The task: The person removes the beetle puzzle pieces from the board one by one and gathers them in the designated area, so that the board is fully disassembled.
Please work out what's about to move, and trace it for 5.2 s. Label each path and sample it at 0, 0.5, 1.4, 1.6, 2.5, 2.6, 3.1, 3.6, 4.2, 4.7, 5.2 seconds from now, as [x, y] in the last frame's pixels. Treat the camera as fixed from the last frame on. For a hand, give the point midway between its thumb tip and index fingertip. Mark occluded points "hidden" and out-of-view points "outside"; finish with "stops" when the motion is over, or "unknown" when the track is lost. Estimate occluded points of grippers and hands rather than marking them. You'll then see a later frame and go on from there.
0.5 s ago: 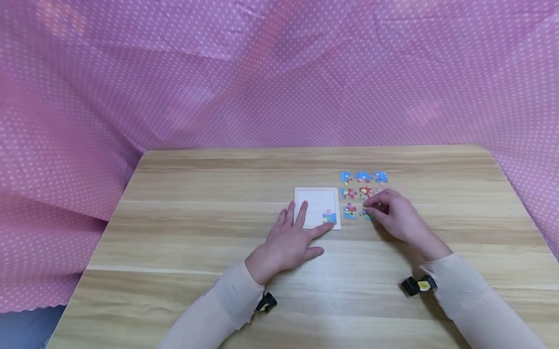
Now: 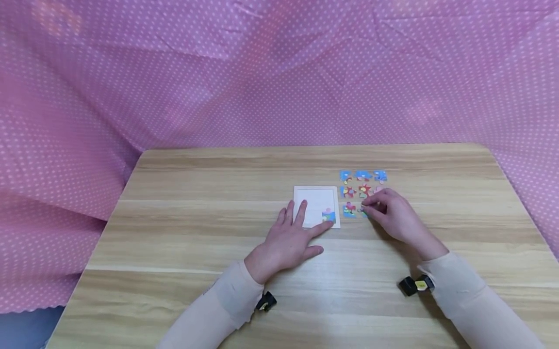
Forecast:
blue and green puzzle corner piece with pink tab: [328, 215] [328, 215] [328, 218] [328, 218] [329, 217] [329, 218] [330, 214] [349, 209] [371, 209] [385, 211] [387, 211]
right hand: [360, 208] [353, 206] [324, 211] [323, 212] [324, 211] [324, 212] [325, 206] [345, 202] [366, 200] [379, 201] [381, 201]

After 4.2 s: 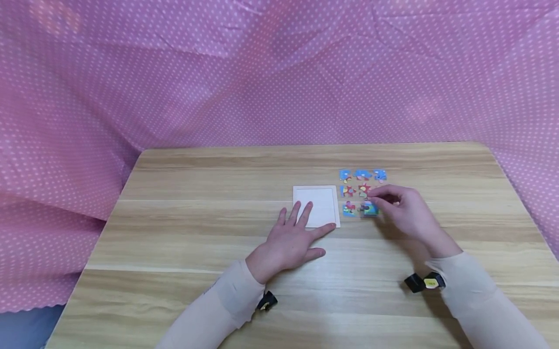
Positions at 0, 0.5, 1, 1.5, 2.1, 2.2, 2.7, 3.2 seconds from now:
blue and green puzzle corner piece with pink tab: [370, 207] [384, 209] stops
right hand: [365, 199] [378, 200] [381, 200] [380, 205] [381, 205] stops

